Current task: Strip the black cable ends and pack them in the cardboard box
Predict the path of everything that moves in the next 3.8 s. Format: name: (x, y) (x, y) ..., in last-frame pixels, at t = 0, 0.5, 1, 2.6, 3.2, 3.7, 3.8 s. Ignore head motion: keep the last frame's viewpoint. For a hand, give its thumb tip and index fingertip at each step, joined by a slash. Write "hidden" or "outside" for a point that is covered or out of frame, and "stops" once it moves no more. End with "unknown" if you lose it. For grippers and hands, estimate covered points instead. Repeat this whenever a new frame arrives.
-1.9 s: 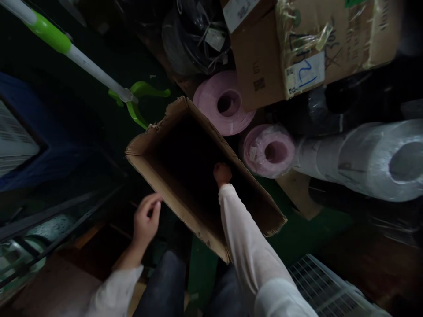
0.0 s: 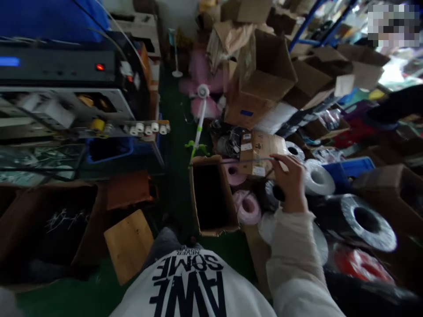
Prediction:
long black cable: (254, 159) (95, 168) (82, 164) (79, 170) (85, 173) (93, 177) (99, 177)
right hand: (273, 163)/(270, 158) (119, 175)/(114, 171) (89, 168)/(95, 176) unknown

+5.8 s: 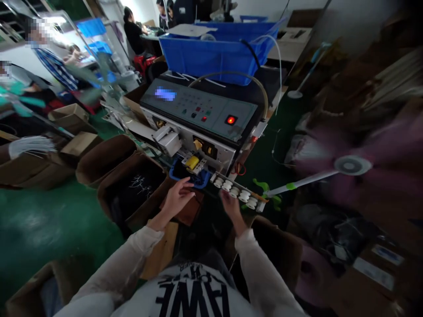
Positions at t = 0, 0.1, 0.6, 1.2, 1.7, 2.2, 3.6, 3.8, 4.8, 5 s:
long black cable: (194, 187) (193, 195) (206, 220) (254, 226) (272, 226) (272, 222) (284, 226) (283, 229) (280, 227) (278, 223)
left hand: (195, 192)/(191, 178) (192, 192)/(187, 178) (207, 217)/(210, 217) (244, 228)/(247, 223) (227, 223)/(225, 221) (232, 220)/(230, 219) (234, 212)/(239, 212) (235, 213)/(239, 213) (234, 211)/(239, 211) (236, 210)/(240, 209)

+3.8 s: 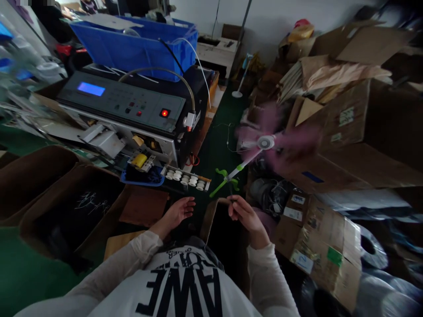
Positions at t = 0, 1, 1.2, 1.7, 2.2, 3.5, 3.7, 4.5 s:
long black cable: (223, 201) (220, 199) (220, 197) (213, 191) (207, 192) (190, 182) stops
left hand: (188, 200)/(193, 199) (188, 198)/(192, 197) (189, 197)/(193, 195) (195, 194)/(194, 187) (190, 196)/(191, 187) (170, 177)/(170, 178) (171, 172)/(166, 172) (158, 168)/(162, 167)
right hand: (234, 202)/(228, 200) (228, 201)/(225, 202) (228, 196)/(225, 196) (220, 188)/(219, 191) (212, 188)/(212, 189) (213, 187)/(213, 189) (215, 188)/(214, 187) (212, 190)/(212, 189)

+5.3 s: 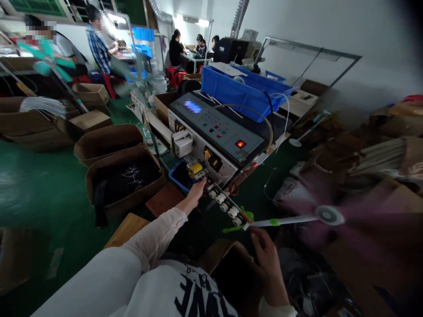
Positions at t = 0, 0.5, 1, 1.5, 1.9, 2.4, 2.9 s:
long black cable: (228, 207) (233, 215) (223, 208) (198, 181) (193, 176) (193, 177) (197, 179)
left hand: (207, 178)/(210, 185) (206, 158)/(202, 158) (204, 159)/(204, 160) (177, 179)/(184, 172) (178, 178)/(188, 172) (174, 172)/(183, 166) (174, 170)/(182, 158)
right hand: (253, 235)/(251, 230) (258, 234)/(256, 230) (239, 213)/(238, 210) (205, 184)/(209, 184) (199, 181)/(202, 181) (200, 183)/(203, 183) (202, 184)/(206, 184)

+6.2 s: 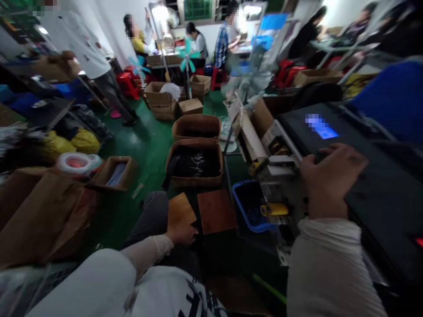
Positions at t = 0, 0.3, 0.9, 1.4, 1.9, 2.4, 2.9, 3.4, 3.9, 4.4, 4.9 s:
short black cable piece: hidden hidden hidden hidden hidden hidden (245, 154) (251, 157) (232, 165) (227, 189) (231, 179)
right hand: (307, 160)/(320, 150) (313, 156)/(320, 145) (319, 155)/(325, 147) unknown

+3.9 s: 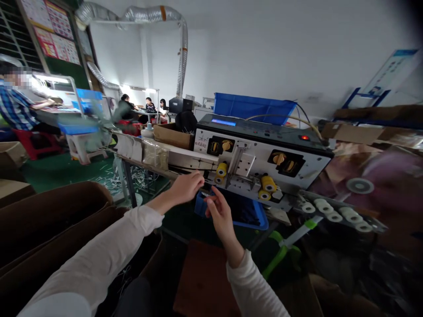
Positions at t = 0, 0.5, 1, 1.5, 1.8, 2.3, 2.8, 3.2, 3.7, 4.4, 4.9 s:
short black cable piece: (206, 191) (232, 221) (210, 212) (245, 219) (239, 203) hidden hidden hidden hidden hidden hidden
bunch of cut black cables: hidden hidden hidden hidden hidden (193, 171) (196, 171) (196, 168) (197, 174) (220, 279) (202, 269)
left hand: (202, 183)/(202, 185) (224, 218)/(222, 214) (206, 209)/(200, 213) (230, 203)/(230, 205) (235, 198)/(235, 195) (222, 199)/(223, 197) (193, 179)/(192, 164) (200, 179)/(209, 166) (197, 181)/(201, 175) (238, 306)/(229, 305) (214, 282)/(214, 289)
right hand: (211, 201)/(211, 191) (239, 224)/(237, 220) (330, 262)/(329, 259) (273, 236)/(270, 231) (250, 212)/(248, 207) (244, 222)/(240, 215) (235, 249)/(229, 238) (233, 259)/(227, 250) (233, 271)/(226, 264) (230, 271)/(222, 260) (214, 253)/(210, 230)

